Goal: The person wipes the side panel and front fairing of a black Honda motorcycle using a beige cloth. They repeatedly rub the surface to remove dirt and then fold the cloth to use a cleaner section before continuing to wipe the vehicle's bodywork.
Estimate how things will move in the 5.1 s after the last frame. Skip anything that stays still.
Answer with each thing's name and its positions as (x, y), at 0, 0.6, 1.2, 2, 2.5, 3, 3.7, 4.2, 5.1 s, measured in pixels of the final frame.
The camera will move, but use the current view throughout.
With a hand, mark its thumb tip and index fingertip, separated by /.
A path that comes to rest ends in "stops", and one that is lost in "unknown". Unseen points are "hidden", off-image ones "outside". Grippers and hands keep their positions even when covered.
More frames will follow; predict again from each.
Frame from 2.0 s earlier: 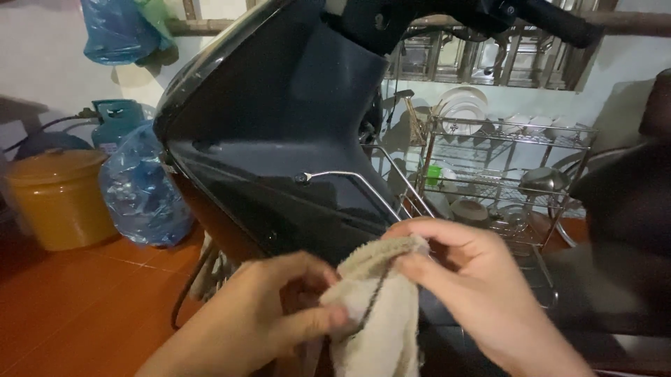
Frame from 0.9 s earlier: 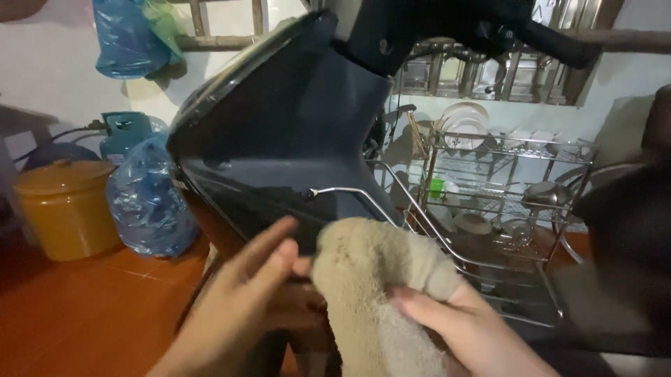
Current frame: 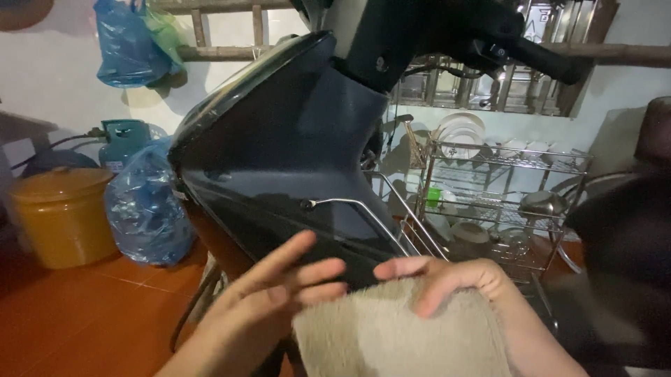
beige cloth: (398, 335) (379, 334) (307, 286) (306, 289) (333, 314) (328, 346) (368, 279) (194, 220) (311, 308)
left hand: (297, 286)/(319, 241) (354, 316)/(357, 273) (296, 270)/(304, 241) (316, 280)/(295, 289) (349, 319)/(360, 320) outside/(337, 358) (391, 299)/(386, 255) (199, 242)/(217, 240) (340, 332)/(348, 310)
right hand: (428, 327)/(405, 300) (409, 287)/(372, 264) (432, 263)/(423, 223) (413, 297)/(405, 244) (408, 298)/(407, 242) (404, 302)/(407, 242) (444, 314)/(423, 259) (412, 318)/(419, 265) (404, 312)/(422, 268)

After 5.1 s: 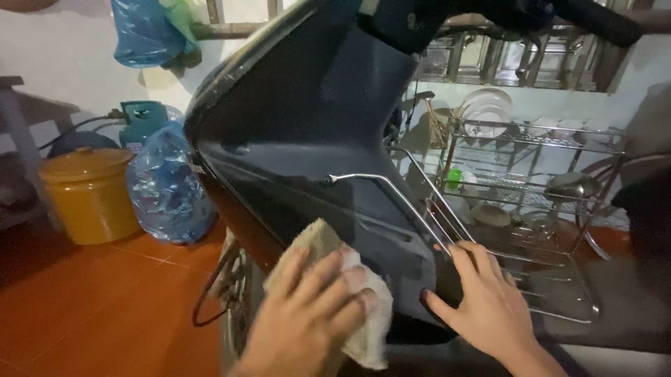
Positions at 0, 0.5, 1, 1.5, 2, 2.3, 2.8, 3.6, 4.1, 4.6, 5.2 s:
beige cloth: (333, 288) (329, 333) (336, 303) (304, 263) (301, 267) (326, 314) (331, 316) (292, 256) (255, 228) (304, 284) (268, 218)
left hand: (363, 313)/(371, 292) (374, 349)/(386, 319) (399, 376)/(378, 300) (332, 312)/(322, 251) (297, 244)/(259, 234) (331, 304)/(301, 287) (327, 296)/(320, 286) (245, 263)/(194, 236) (231, 224)/(238, 235) (356, 318)/(325, 254) (284, 220)/(223, 188)
right hand: (427, 296)/(445, 252) (420, 294)/(443, 245) (416, 290)/(441, 229) (408, 286)/(435, 229) (409, 287)/(437, 231) (404, 286)/(432, 229) (401, 286)/(429, 231) (408, 283)/(431, 227) (407, 290)/(429, 231) (412, 284)/(431, 229) (411, 284)/(432, 229)

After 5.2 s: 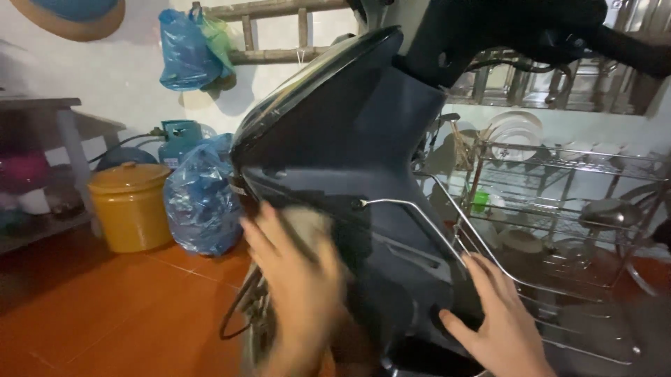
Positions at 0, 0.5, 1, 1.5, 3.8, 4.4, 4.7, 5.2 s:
beige cloth: (306, 236) (329, 273) (345, 299) (357, 302) (357, 344) (367, 333) (276, 206) (255, 197)
left hand: (321, 238)/(267, 206) (341, 277)/(283, 239) (374, 320)/(345, 264) (388, 336)/(384, 306) (383, 364)/(362, 321) (397, 354)/(364, 305) (282, 219)/(245, 192) (262, 213)/(244, 185)

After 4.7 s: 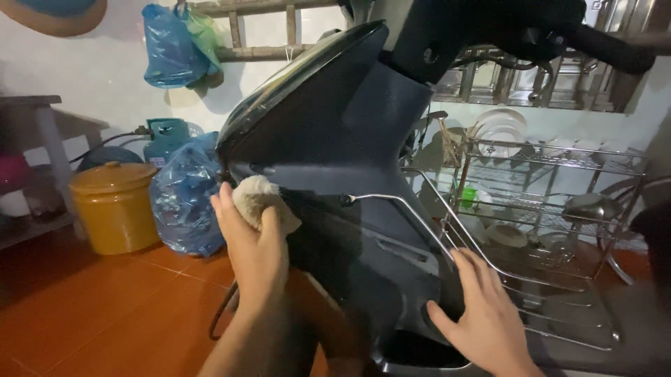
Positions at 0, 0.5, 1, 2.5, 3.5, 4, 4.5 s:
beige cloth: (262, 204) (241, 195) (275, 232) (258, 203) (332, 284) (318, 283) (339, 298)
left hand: (269, 217)/(231, 191) (248, 211)/(230, 183) (270, 243)/(245, 215) (284, 231)/(273, 192) (317, 261)/(277, 234) (246, 245)/(244, 229) (264, 254)/(229, 214)
right hand: (426, 302)/(450, 249) (421, 300)/(448, 252) (420, 302)/(447, 251) (419, 307)/(445, 252) (353, 281)/(360, 270) (298, 323)/(296, 252) (342, 342)/(337, 271)

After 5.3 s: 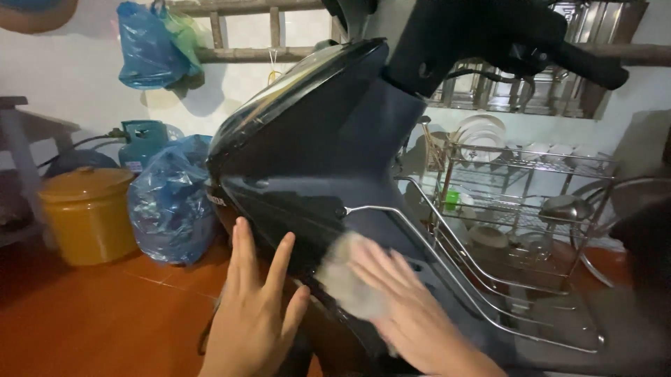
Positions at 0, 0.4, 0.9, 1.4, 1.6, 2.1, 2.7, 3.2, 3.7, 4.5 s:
beige cloth: (353, 275) (365, 270) (394, 271) (406, 288) (394, 286) (389, 283) (368, 276) (356, 272) (383, 284) (411, 310)
left hand: (305, 290)/(289, 235) (304, 288)/(288, 235) (304, 288)/(285, 234) (303, 288)/(283, 233) (300, 288)/(281, 234) (303, 291)/(282, 235) (302, 286)/(280, 234) (301, 287)/(282, 235) (322, 288)/(328, 261) (325, 280)/(333, 265)
right hand: (373, 311)/(351, 260) (389, 299)/(375, 253) (408, 296)/(400, 247) (403, 313)/(418, 266) (400, 310)/(403, 262) (405, 313)/(388, 263) (392, 303)/(371, 255) (382, 304)/(358, 253) (409, 313)/(377, 262) (434, 335)/(402, 286)

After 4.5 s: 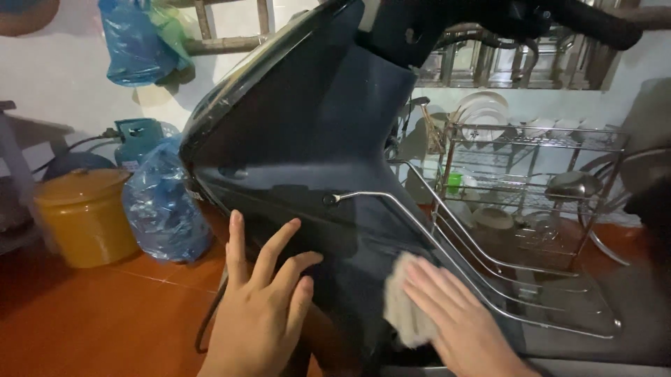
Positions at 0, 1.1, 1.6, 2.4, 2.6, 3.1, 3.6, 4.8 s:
beige cloth: (409, 301) (391, 272) (393, 280) (379, 271) (381, 271) (382, 276) (413, 303) (388, 271)
right hand: (434, 325)/(397, 275) (408, 291)/(397, 242) (411, 296)/(387, 257) (414, 289)/(383, 263) (406, 290)/(378, 260) (402, 293)/(377, 262) (435, 312)/(411, 286) (407, 288)/(386, 254)

